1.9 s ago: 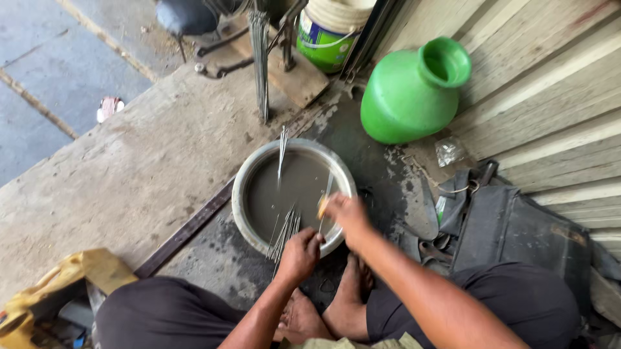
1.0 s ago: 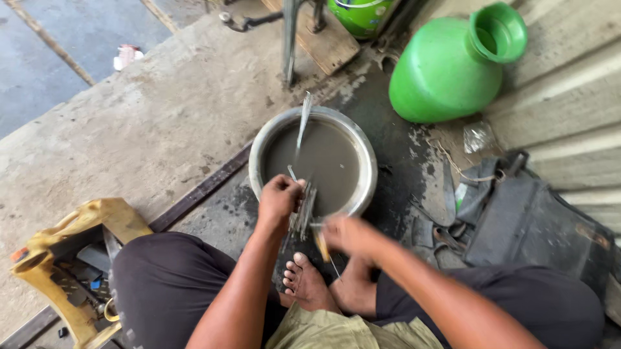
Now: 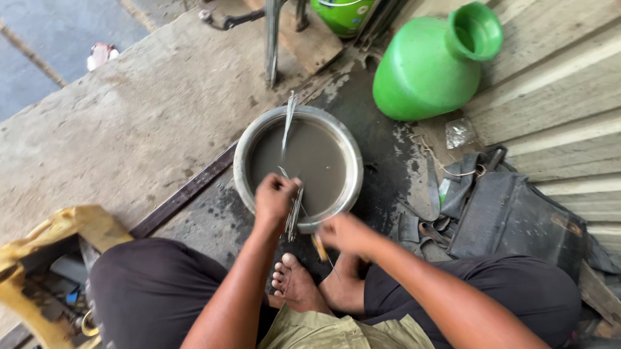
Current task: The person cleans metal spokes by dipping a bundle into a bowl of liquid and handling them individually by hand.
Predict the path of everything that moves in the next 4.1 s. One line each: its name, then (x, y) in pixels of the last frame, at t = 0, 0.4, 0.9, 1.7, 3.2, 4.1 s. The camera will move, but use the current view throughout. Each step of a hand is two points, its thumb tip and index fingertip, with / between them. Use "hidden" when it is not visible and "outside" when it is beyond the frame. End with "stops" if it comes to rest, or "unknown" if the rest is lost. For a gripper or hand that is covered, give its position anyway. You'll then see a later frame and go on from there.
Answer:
small orange scrubbing pad: (319, 246) (329, 255) (314, 212) (330, 239) (330, 164) hidden
thin metal spoke: (307, 215) (304, 212) (324, 224) (302, 184) (291, 177) hidden
left hand: (298, 178)/(292, 186) (288, 175)/(293, 177) (296, 178)/(301, 180) (312, 187)/(309, 193) (307, 181)/(313, 174) (297, 170)/(300, 160)
right hand: (320, 236)/(324, 238) (324, 245)/(323, 246) (314, 208)/(316, 212) (327, 230)/(331, 237) (333, 157)/(328, 161) (348, 100)/(339, 102)

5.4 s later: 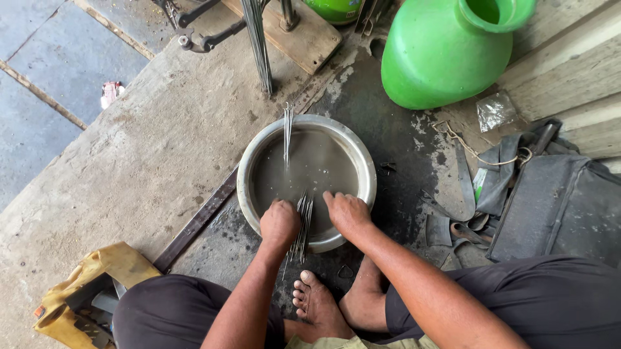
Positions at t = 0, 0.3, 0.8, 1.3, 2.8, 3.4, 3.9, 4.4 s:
small orange scrubbing pad: hidden hidden hidden hidden (331, 208) (354, 164) (333, 216) (370, 151)
thin metal spoke: hidden hidden (316, 186) (323, 189) (337, 188) (342, 200) (347, 191) (350, 194)
left hand: (291, 208)/(290, 211) (289, 208)/(289, 210) (311, 211)/(313, 218) (299, 212)/(299, 217) (329, 234)/(326, 231) (327, 244)/(320, 245) (328, 241)/(322, 242) (329, 239)/(325, 237)
right hand: (333, 201)/(332, 198) (333, 206)/(333, 206) (322, 190)/(321, 181) (323, 192)/(324, 185) (334, 202)/(334, 206) (356, 166)/(357, 168) (343, 209)/(344, 211) (372, 146)/(373, 152)

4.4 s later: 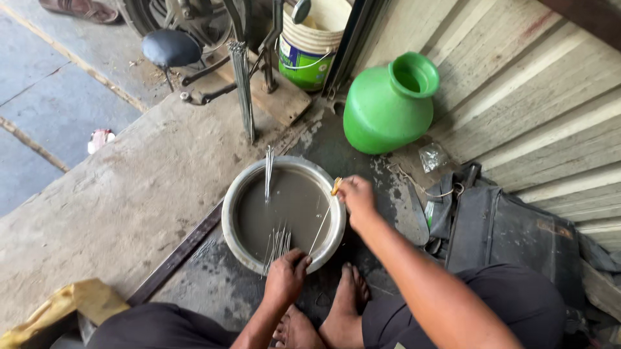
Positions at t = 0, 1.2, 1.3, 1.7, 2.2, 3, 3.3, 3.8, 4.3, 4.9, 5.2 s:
small orange scrubbing pad: (337, 186) (316, 302) (302, 272) (300, 267) (313, 309) (311, 292) (313, 285) (312, 284) hidden hidden hidden
thin metal spoke: (323, 221) (282, 255) (298, 264) (296, 260) (274, 261) (271, 246) (274, 235) (276, 233) (290, 221) (310, 222) hidden
left hand: (308, 260)/(304, 260) (275, 233)/(268, 243) (288, 238)/(281, 247) (280, 236)/(285, 233) (269, 235)/(262, 247) (259, 230)/(262, 234) (284, 234)/(286, 238) (285, 235)/(283, 241) (283, 222)/(285, 218) (302, 233)/(307, 214) (293, 224)/(293, 220)
right hand: (338, 182)/(340, 187) (313, 292)/(315, 293) (299, 269)/(303, 273) (299, 267)/(301, 270) (313, 296)/(317, 297) (309, 290)/(311, 294) (309, 279)/(313, 285) (307, 279)/(312, 284) (324, 237)/(327, 233) (300, 222)/(302, 222) (309, 215)/(310, 218)

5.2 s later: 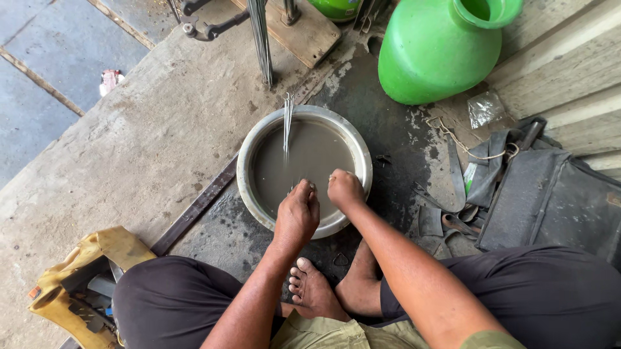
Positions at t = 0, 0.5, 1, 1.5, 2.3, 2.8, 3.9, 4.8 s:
left hand: (313, 195)/(313, 190) (312, 199)/(317, 189) (312, 201)/(314, 197) (275, 177)/(276, 176) (300, 204)/(299, 203) (293, 197)/(294, 200) (292, 199)/(291, 199) (323, 207)/(321, 207)
right hand: (333, 176)/(333, 180) (316, 181)/(315, 188) (313, 159)/(315, 172) (328, 163)/(329, 161) (332, 195)/(330, 194) (333, 195)/(330, 194) (341, 185)/(342, 183) (328, 187)/(327, 191)

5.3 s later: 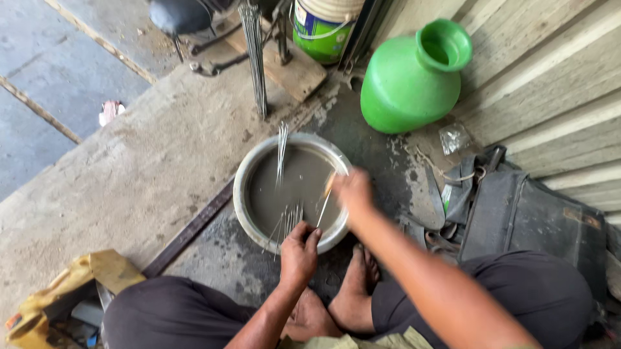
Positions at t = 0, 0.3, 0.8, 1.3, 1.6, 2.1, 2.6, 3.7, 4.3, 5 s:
small orange scrubbing pad: (330, 185) (329, 190) (326, 188) (334, 171) (334, 175) (320, 198) (338, 169) (322, 294) (311, 258) (313, 244)
thin metal spoke: (325, 204) (327, 201) (324, 201) (325, 198) (326, 199) (325, 189) (330, 191) (287, 243) (304, 250) (311, 242)
left hand: (319, 228)/(316, 233) (319, 225)/(316, 230) (317, 224)/(317, 232) (314, 224)/(317, 232) (314, 224)/(317, 232) (316, 220)/(314, 226) (317, 222)/(313, 226) (275, 206)/(271, 215) (283, 212)/(285, 212) (288, 205)/(291, 206)
right hand: (332, 173)/(335, 178) (334, 180)/(339, 183) (333, 179)/(339, 184) (332, 174)/(336, 175) (333, 174)/(336, 178) (325, 192)/(326, 196) (341, 163)/(345, 167) (323, 289)/(326, 290) (305, 248)/(309, 252) (310, 245)/(313, 248)

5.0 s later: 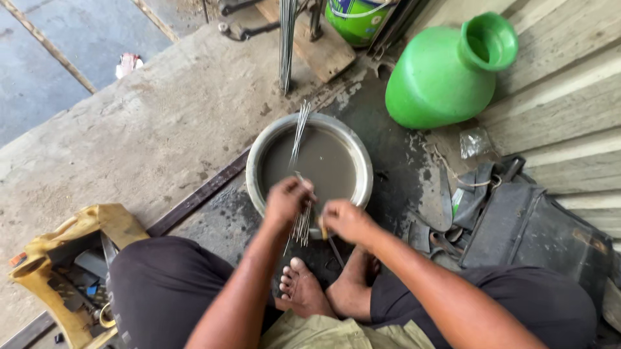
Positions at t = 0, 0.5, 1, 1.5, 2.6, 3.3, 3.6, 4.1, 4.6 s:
small orange scrubbing pad: (323, 228) (332, 255) (332, 248) (332, 245) hidden hidden (329, 170) hidden hidden
thin metal spoke: (321, 225) (304, 209) (306, 192) (302, 186) hidden hidden hidden hidden hidden
left hand: (305, 185)/(306, 186) (289, 174)/(295, 176) (313, 195)/(321, 196) (311, 190)/(309, 193) (316, 173)/(315, 171) (321, 187)/(326, 179) (319, 191)/(324, 183) (304, 176)/(307, 173) (275, 167)/(276, 171)
right hand: (320, 228)/(323, 231) (327, 238)/(334, 240) (330, 241)/(332, 245) (330, 238)/(334, 243) (347, 191)/(350, 186) (332, 169)/(326, 177) (331, 166)/(327, 172) (382, 107)/(374, 107) (336, 193)/(332, 190)

